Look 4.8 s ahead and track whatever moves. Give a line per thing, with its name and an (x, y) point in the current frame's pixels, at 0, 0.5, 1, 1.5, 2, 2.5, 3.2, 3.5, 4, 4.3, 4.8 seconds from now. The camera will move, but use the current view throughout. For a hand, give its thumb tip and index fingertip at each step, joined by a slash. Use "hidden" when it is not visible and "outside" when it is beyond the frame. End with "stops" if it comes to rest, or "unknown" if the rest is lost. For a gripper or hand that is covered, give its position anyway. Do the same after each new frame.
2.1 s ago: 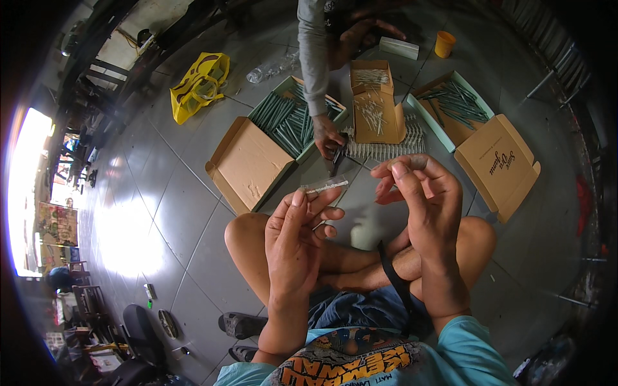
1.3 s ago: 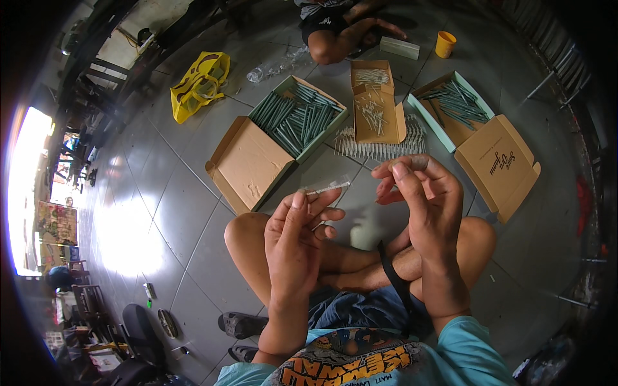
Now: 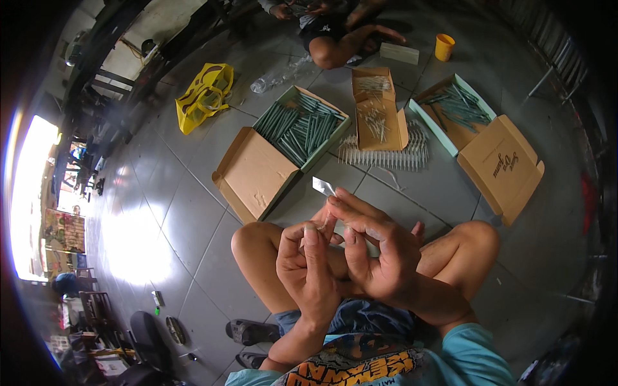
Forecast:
small clear plastic sleeve with white stick: (326, 205) (327, 206) (331, 213) (328, 210) (333, 212) (334, 208) (339, 215) (337, 209) (326, 204) (336, 198) (332, 195)
left hand: (309, 235)/(319, 228) (303, 219)/(315, 215) (308, 229)/(313, 226) (307, 225)/(312, 224) (315, 227)/(322, 218) (309, 222)/(323, 214) (315, 230)/(329, 219) (313, 231)/(324, 225) (314, 222)/(320, 219) (313, 216)/(328, 205) (310, 211)/(324, 206)
right hand: (345, 230)/(348, 209) (346, 240)/(359, 191) (337, 228)/(348, 206) (350, 224)/(363, 198) (343, 221)/(348, 200) (365, 201)/(359, 187) (350, 227)/(351, 212) (341, 227)/(345, 208) (335, 226)/(339, 205) (351, 204)/(351, 185) (354, 195)/(354, 182)

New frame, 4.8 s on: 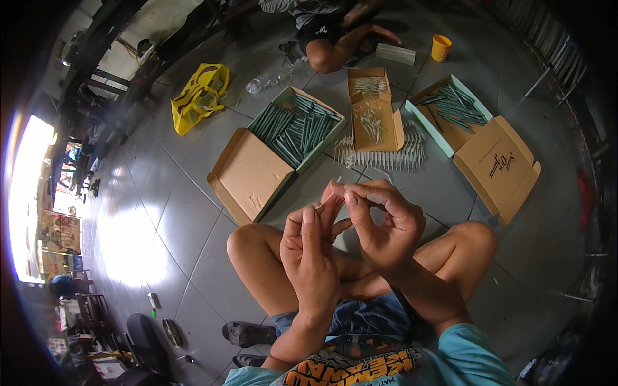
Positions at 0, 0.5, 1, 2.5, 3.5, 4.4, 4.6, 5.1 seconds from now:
small clear plastic sleeve with white stick: (328, 198) (330, 196) (329, 197) (331, 200) (337, 204) stops
left hand: (306, 214)/(320, 209) (304, 214)/(324, 201) (303, 216)/(323, 196) (307, 213)/(322, 206) (305, 225)/(326, 211) stops
right hand: (350, 198)/(350, 185) (358, 192)/(355, 181) (369, 184)/(365, 177) (383, 172)/(368, 177) (385, 177)/(372, 179) (385, 174)/(364, 183) (385, 173)/(360, 185) (389, 173)/(372, 175)

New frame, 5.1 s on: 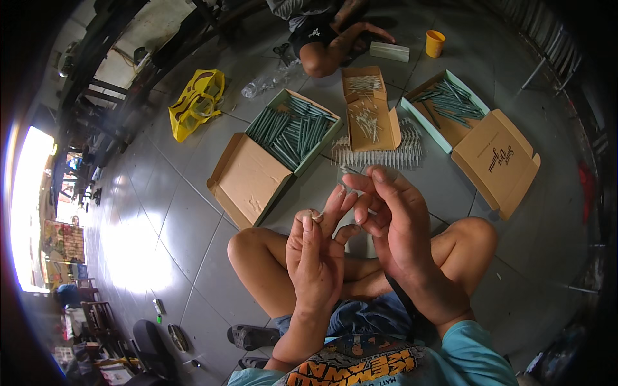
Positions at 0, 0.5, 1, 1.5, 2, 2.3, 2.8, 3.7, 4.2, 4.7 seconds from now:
small clear plastic sleeve with white stick: (329, 207) (330, 208) (330, 212) (330, 210) (328, 209) (327, 209) (327, 208) (321, 205) (321, 210) (309, 209)
left hand: (304, 223)/(323, 213) (301, 223)/(326, 205) (300, 228)/(322, 215) (299, 226)/(324, 201) (297, 228)/(324, 206) (298, 225)/(325, 206) (301, 221)/(318, 211) (294, 219)/(312, 210) (293, 226)/(308, 218) (281, 224)/(297, 211)
right hand: (382, 172)/(365, 176) (391, 170)/(372, 170) (375, 189)/(366, 185) (388, 174)/(372, 174) (390, 173)/(371, 173) (392, 172)/(370, 175) (390, 172)/(371, 175) (393, 176)/(381, 169) (394, 182)/(385, 179) (408, 168)/(393, 169)

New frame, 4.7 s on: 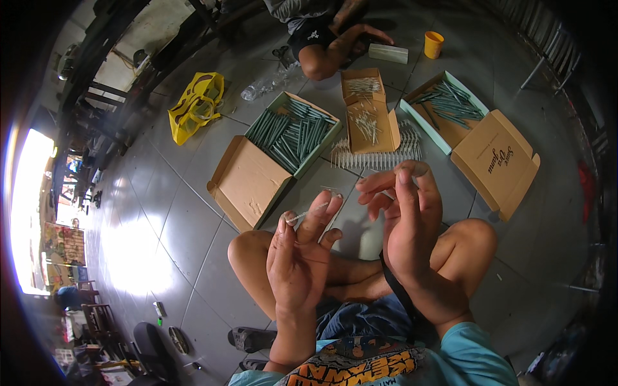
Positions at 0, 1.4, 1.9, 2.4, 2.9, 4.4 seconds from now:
left hand: (281, 228)/(297, 215) (277, 228)/(294, 217) (287, 230)/(307, 224) (294, 230)/(311, 224) (285, 228)/(306, 218) (284, 232)/(309, 206)
right hand: (406, 171)/(391, 172) (413, 167)/(399, 163) (395, 193)/(384, 187) (374, 204)/(373, 193) (396, 182)/(378, 183) (369, 180)/(374, 170)

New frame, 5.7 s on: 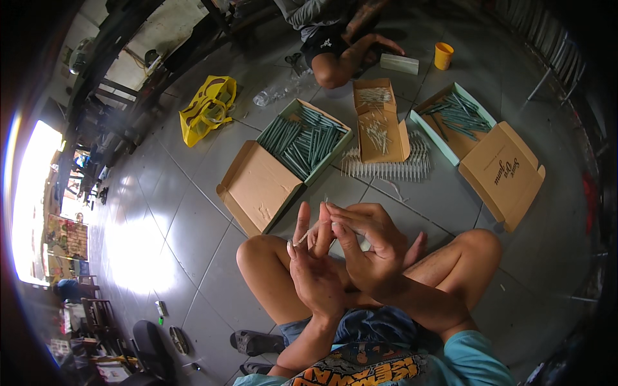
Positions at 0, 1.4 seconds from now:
right hand: (338, 227)/(336, 211) (360, 202)/(353, 196)

